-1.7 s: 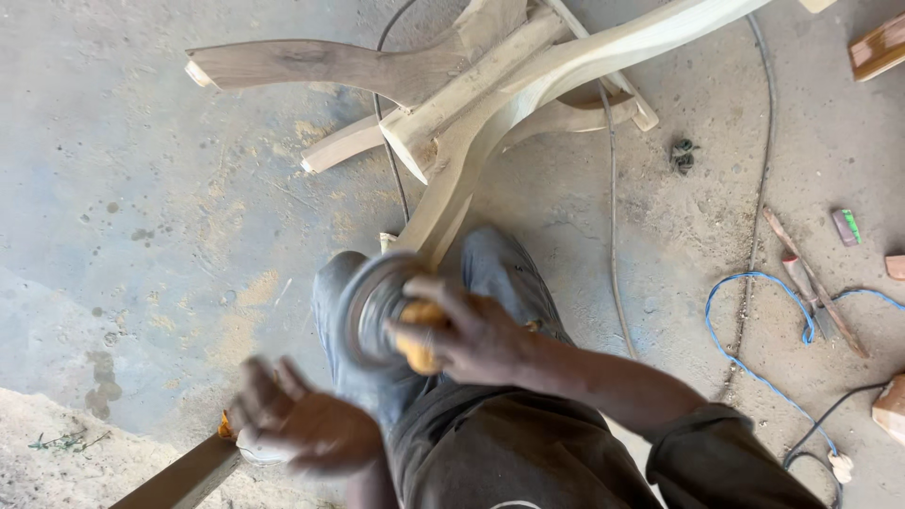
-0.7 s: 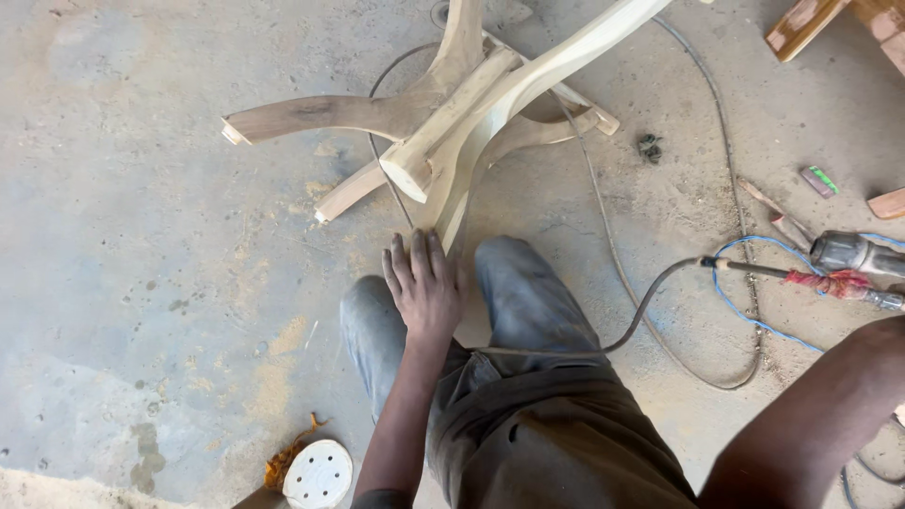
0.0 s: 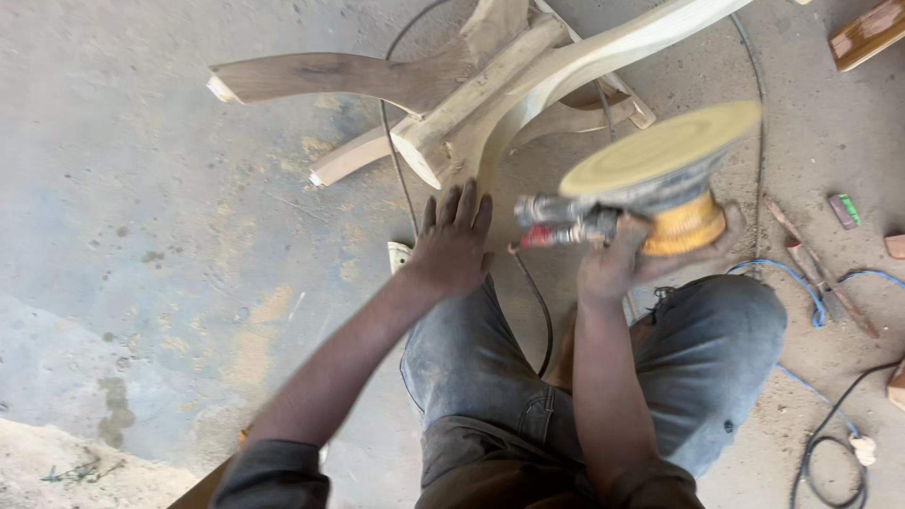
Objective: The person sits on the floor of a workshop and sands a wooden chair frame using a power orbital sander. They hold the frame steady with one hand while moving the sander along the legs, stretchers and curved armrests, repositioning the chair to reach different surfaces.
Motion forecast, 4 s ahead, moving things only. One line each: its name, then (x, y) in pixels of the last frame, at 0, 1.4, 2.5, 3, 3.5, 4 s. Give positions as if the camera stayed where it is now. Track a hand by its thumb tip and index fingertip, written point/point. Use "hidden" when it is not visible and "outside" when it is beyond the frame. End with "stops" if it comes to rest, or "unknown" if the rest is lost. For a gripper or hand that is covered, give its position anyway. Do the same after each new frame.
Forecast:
orange orbital sander: (665, 191) outside (703, 86) (694, 120) (680, 143) (661, 147)
unfinished wooden chair frame: (474, 102) (465, 113) (449, 117) (493, 92) (503, 84) (499, 82)
sander air hose: (543, 311) (646, 172) (595, 243) (597, 267) (590, 280) (596, 281)
left hand: (485, 251)/(479, 193) (607, 100)/(650, 58) (372, 300)/(342, 274) (416, 278)/(387, 258) (432, 249)/(406, 232) (433, 257)/(418, 240)
right hand: (642, 218)/(737, 205) outside (725, 81)/(746, 89) (708, 115)/(733, 109) (693, 137)/(722, 123) (664, 146)/(699, 125)

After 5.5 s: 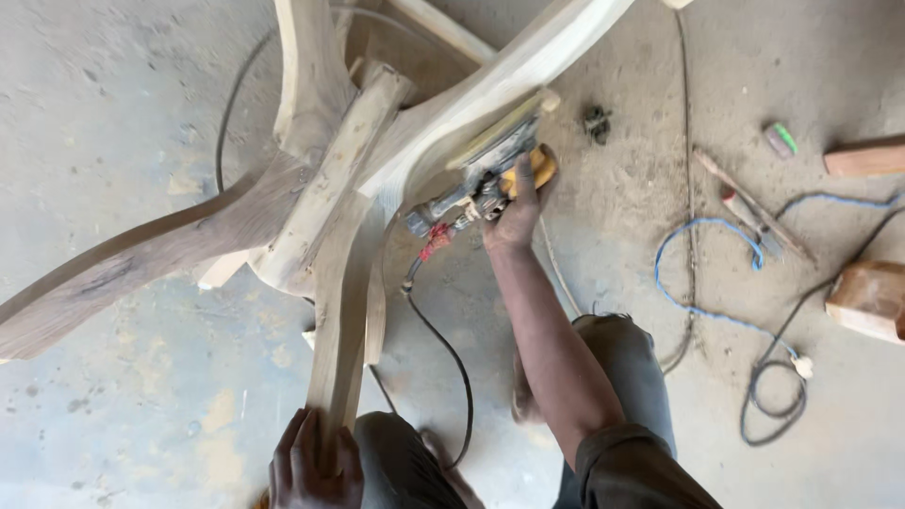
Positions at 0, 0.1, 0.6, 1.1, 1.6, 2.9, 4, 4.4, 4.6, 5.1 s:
orange orbital sander: (506, 158) (481, 184) (423, 294) (414, 398) outside (423, 437) outside outside outside outside
unfinished wooden chair frame: (337, 177) (333, 177) (259, 198) (241, 304) (240, 179) (240, 179) (240, 179) (240, 179) (240, 179) (332, 84)
sander air hose: (455, 361) (451, 372) (464, 450) outside (277, 418) outside outside outside outside outside
left hand: (340, 427)/(312, 413) (341, 432)/(317, 417) (351, 434)/(323, 413) (330, 461)/(299, 412) outside/(191, 505) outside outside outside outside outside
right hand: (527, 161)/(539, 144) (502, 182)/(513, 166) (426, 289)/(433, 263) (423, 394)/(409, 371) outside (487, 413)/(476, 402) outside outside outside outside

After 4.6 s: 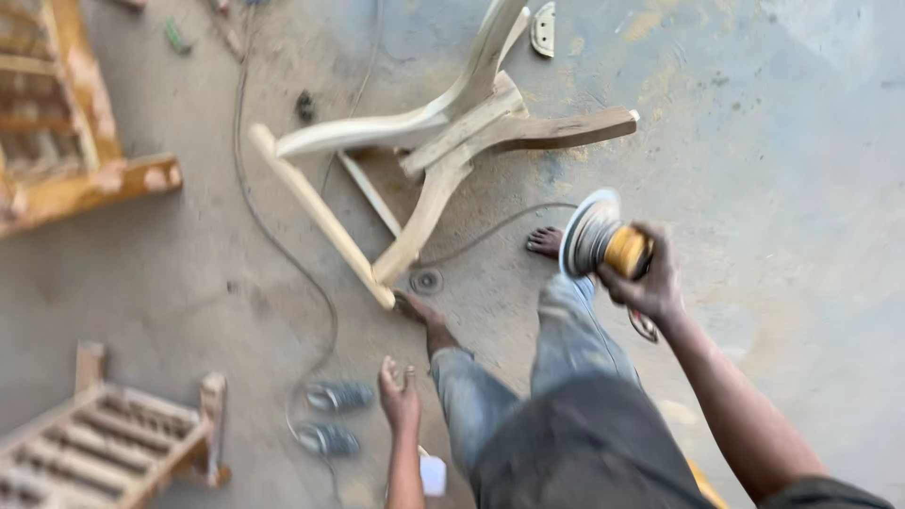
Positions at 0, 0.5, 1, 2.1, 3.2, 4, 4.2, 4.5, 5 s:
orange orbital sander: (605, 243) (435, 301) (459, 261) (469, 195) (490, 151) (478, 169) (475, 173) (477, 164) (477, 166)
unfinished wooden chair frame: (460, 130) (425, 196) (432, 173) (457, 138) (462, 122) (463, 123) (464, 124) (457, 125) (455, 126)
sander air hose: (509, 221) (521, 269) (522, 267) (552, 198) (558, 213) stops
left hand: (414, 368)/(391, 359) (311, 234)/(289, 235) (316, 235)/(287, 241) (299, 246)/(276, 240) (329, 216)/(292, 208) (329, 214)/(289, 208) (328, 215)/(289, 208) (329, 215)/(297, 209) (323, 217)/(290, 212)
right hand: (604, 273)/(638, 228) (433, 321)/(455, 296) (453, 275)/(481, 257) (461, 215)/(479, 195) (482, 160)/(504, 144) (476, 181)/(497, 158) (473, 189)/(489, 162) (473, 178)/(495, 153) (470, 178)/(492, 154)

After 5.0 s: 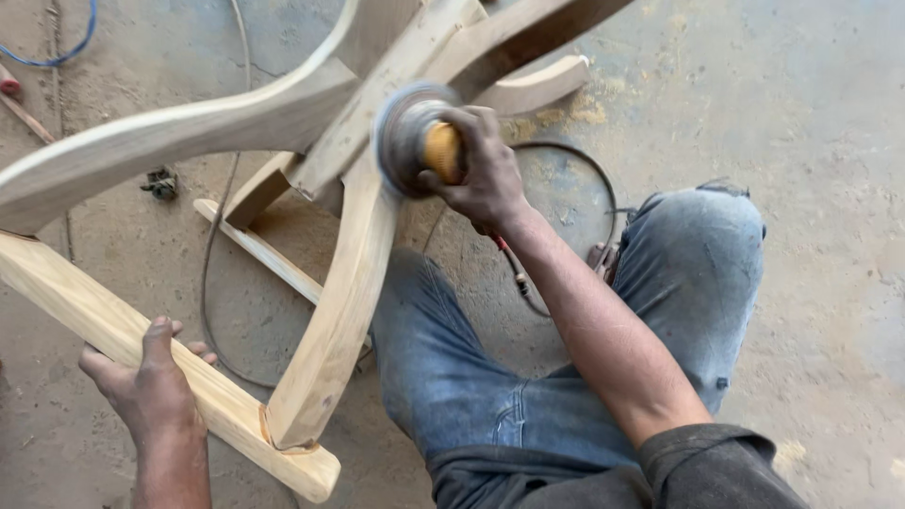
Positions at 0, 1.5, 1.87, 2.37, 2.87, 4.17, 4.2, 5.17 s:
orange orbital sander: (426, 144) (458, 114) (473, 100) (462, 114) (459, 126) (477, 142) (477, 138) hidden
unfinished wooden chair frame: (371, 102) (362, 126) (361, 139) (355, 146) (348, 161) (351, 178) (351, 172) (354, 206)
left hand: (165, 328)/(96, 339) (169, 331)/(97, 337) (167, 335)/(89, 339) (166, 330)/(76, 337) (162, 334)/(118, 335) (139, 338)/(157, 336) stops
right hand: (422, 176)/(442, 107) (461, 128)/(478, 92) (476, 117)/(499, 82) (473, 116)/(494, 86) (464, 133)/(492, 96) (474, 139)/(510, 108) (474, 139)/(510, 108) unknown

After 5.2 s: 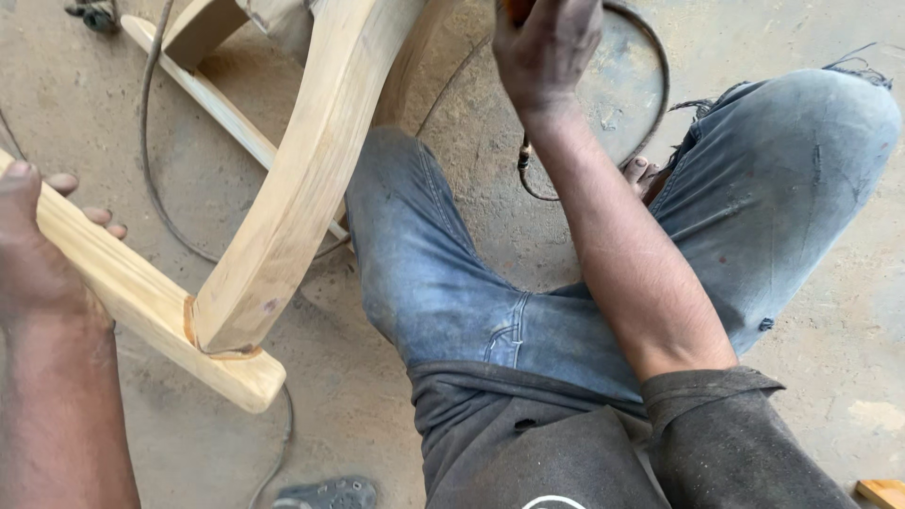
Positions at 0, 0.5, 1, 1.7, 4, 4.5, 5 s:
orange orbital sander: hidden hidden (406, 12) (336, 86) (500, 12) (440, 28) outside
unfinished wooden chair frame: (332, 49) (331, 24) (298, 27) outside hidden hidden outside
sander air hose: hidden hidden (647, 50) (639, 54) outside outside outside
left hand: (26, 184)/(66, 187) (30, 189)/(56, 183) (27, 172)/(53, 174) (24, 179)/(3, 166) unknown

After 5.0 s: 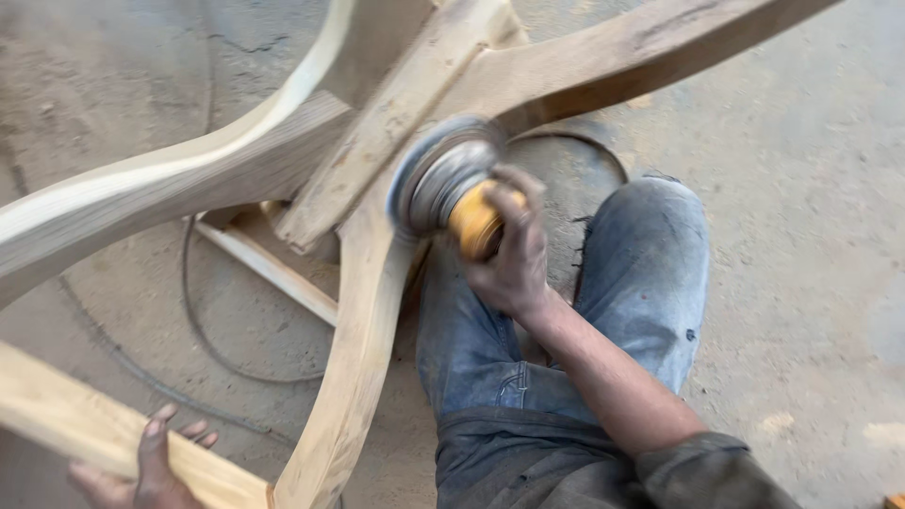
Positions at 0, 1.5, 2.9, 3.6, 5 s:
orange orbital sander: (460, 192) (470, 177) (479, 189) (499, 169) (516, 165)
unfinished wooden chair frame: (385, 130) (370, 137) (361, 142) (355, 142) (346, 154)
sander air hose: (597, 147) (589, 174) (601, 179) (604, 185) (609, 194)
left hand: (154, 429)/(106, 434) (154, 427)/(85, 426) (148, 438)/(76, 435) (140, 436)/(91, 432) (138, 429)/(151, 419)
right hand: (451, 232)/(488, 192) (450, 223)/(491, 177) (472, 217)/(522, 186) (470, 210)/(527, 180) (479, 204)/(538, 177)

